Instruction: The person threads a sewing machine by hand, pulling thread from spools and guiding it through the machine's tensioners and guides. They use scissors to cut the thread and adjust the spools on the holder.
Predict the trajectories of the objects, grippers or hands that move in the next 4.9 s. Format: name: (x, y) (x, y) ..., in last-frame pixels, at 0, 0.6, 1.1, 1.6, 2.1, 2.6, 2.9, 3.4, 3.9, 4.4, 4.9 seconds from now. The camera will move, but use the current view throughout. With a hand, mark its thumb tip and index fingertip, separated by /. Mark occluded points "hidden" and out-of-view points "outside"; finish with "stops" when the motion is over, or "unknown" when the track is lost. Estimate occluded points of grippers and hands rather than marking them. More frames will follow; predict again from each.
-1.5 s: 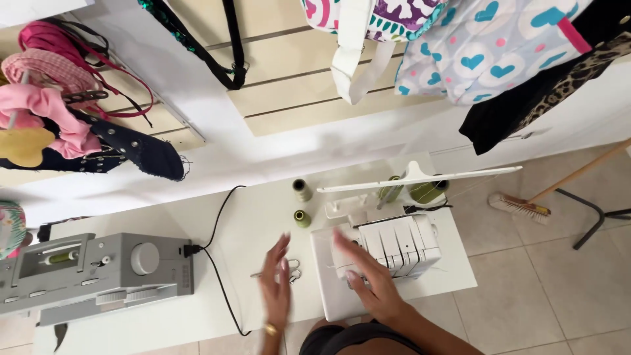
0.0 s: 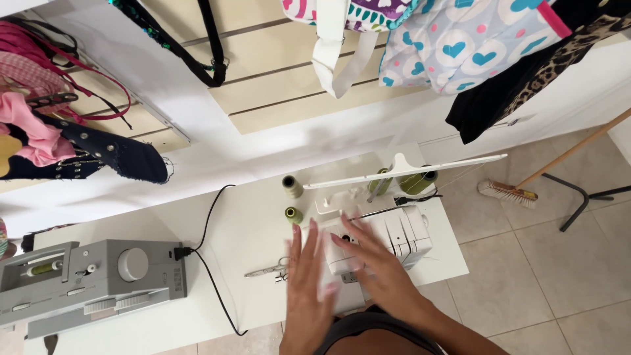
green thread cone: (294, 214) (294, 214) (294, 214) (294, 214) (292, 214) (273, 269) (278, 269) (289, 270) (307, 188) (354, 188) (354, 188)
left hand: (329, 277)/(318, 229) (357, 272)/(341, 237) (331, 206)/(322, 184) (272, 205)/(276, 199) (294, 223)/(294, 205) (261, 278)/(262, 250) (258, 271)/(253, 261) (229, 254)/(231, 261) (310, 198)/(312, 182) (350, 189)/(355, 179) (366, 172)/(371, 170)
right hand: (353, 259)/(335, 230) (360, 266)/(343, 241) (482, 207)/(490, 202) (515, 210)/(525, 206) (395, 270)/(393, 262) (275, 293)/(277, 251) (273, 285)/(279, 250) (279, 289)/(288, 255) (314, 269)/(328, 232) (479, 248)/(484, 233) (514, 201)/(510, 192)

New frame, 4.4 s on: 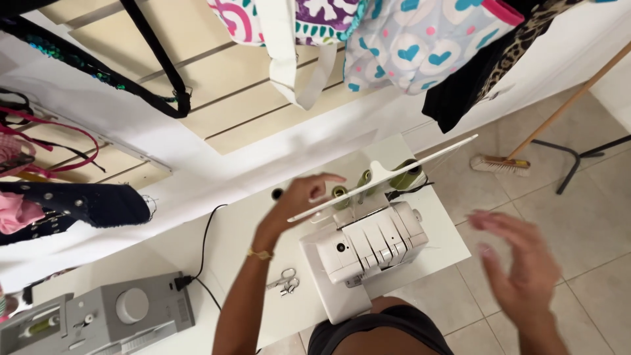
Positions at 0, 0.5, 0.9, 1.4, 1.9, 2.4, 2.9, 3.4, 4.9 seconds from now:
left hand: (340, 200)/(344, 187) (351, 185)/(356, 182) (329, 162)/(331, 156) (328, 89)/(344, 48) (374, 147)/(381, 121) (374, 141)/(380, 149) (354, 139)/(360, 129) (362, 150)/(363, 142) (348, 147)/(351, 145)
right hand: (477, 244)/(479, 228) (502, 199)/(497, 190) (334, 158)/(330, 180) (337, 118)/(324, 119) (413, 44)/(390, 59) (370, 165)/(358, 95) (368, 141)/(365, 141) (368, 149)/(356, 134) (364, 145)/(360, 146)

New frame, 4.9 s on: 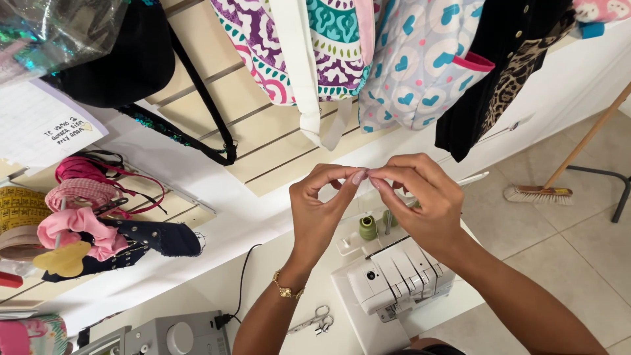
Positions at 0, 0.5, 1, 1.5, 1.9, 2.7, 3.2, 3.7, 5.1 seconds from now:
metal scissors: (314, 320) (314, 320) (314, 320) (314, 320) (314, 320) (314, 320) (314, 320) (314, 320) (405, 306)
left hand: (362, 175)/(364, 173) (363, 176)/(366, 172) (360, 175)/(364, 170) (366, 178)/(369, 179) (362, 188)/(365, 182) (360, 186)/(360, 169) (276, 258)/(277, 247) (296, 305)/(293, 291) (336, 275)/(331, 277)
right hand: (375, 173)/(370, 174) (373, 173)/(375, 175) (404, 218)/(406, 222) (419, 210)/(417, 199) (380, 196)/(379, 193) (400, 215)/(401, 211) (407, 213)/(407, 207) (356, 213)/(357, 214) (413, 328)/(394, 302)

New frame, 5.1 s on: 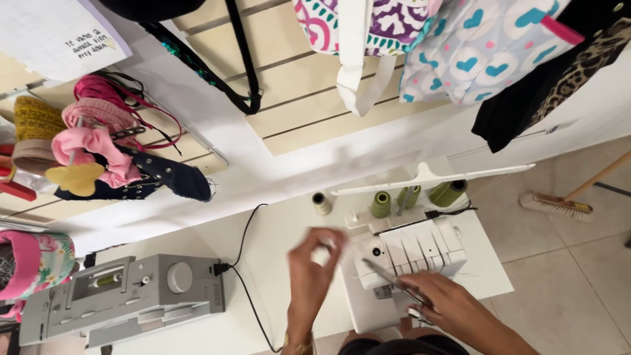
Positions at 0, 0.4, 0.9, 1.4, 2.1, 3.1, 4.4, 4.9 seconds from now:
metal scissors: (402, 287) (435, 262) (413, 249) (410, 248) (473, 283) (457, 247) (433, 234) (478, 229)
left hand: (347, 243)/(342, 244) (378, 210)/(379, 209) (375, 231)/(377, 213) (375, 231)/(384, 209) (301, 256)/(291, 240) (434, 199)/(433, 196) (437, 209)/(440, 217) (426, 203)/(426, 222)
right hand: (411, 308)/(397, 281) (434, 285)/(436, 260) (436, 266)/(417, 249) (421, 272)/(416, 247) (475, 308)/(470, 283) (464, 222)/(483, 229) (439, 215)/(456, 225) (476, 211)/(497, 232)

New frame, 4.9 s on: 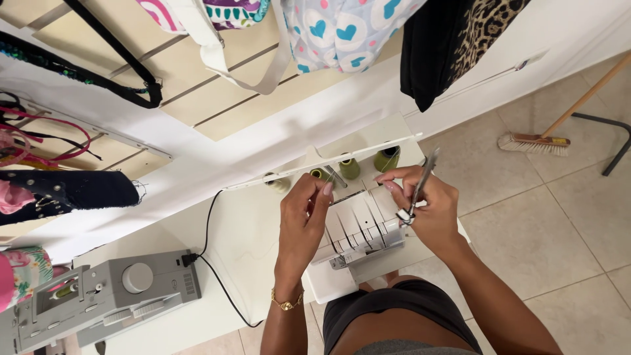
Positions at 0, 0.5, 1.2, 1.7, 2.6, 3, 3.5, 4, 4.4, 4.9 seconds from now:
metal scissors: (418, 189) (420, 222) (397, 199) (432, 212) (523, 232) (509, 250) (442, 278) (366, 229) (370, 219) (439, 177)
left hand: (327, 183)/(332, 202) (335, 188)/(341, 203) (343, 192)/(346, 186) (336, 185)/(338, 181) (329, 208)/(316, 208) (412, 227)/(415, 221) (360, 214)/(356, 215) (320, 209)/(318, 211) (302, 217)/(304, 219) (308, 223)/(305, 217)
right hand: (385, 182)/(405, 202) (385, 199)/(403, 229) (362, 203)/(383, 217) (393, 211)/(419, 231) (456, 222)/(490, 247) (438, 243)/(470, 265) (414, 269)/(430, 294) (328, 212)/(354, 224) (332, 193)/(366, 220) (380, 184)/(407, 202)

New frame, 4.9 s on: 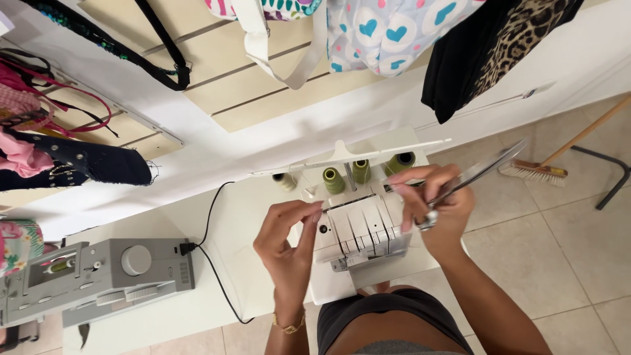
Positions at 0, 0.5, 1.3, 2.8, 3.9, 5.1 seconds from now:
metal scissors: (461, 182) (498, 152) (514, 161) (442, 250) stops
left hand: (323, 217)/(322, 211) (346, 203)/(344, 191) (391, 186)/(398, 181) (377, 180)/(388, 179) (385, 181)/(388, 179) (370, 183)/(379, 183)
right hand: (399, 186)/(424, 206) (427, 174)/(458, 181) (442, 179)/(472, 186) (394, 187)/(395, 178) (393, 185)/(389, 173) (415, 170)/(414, 168)

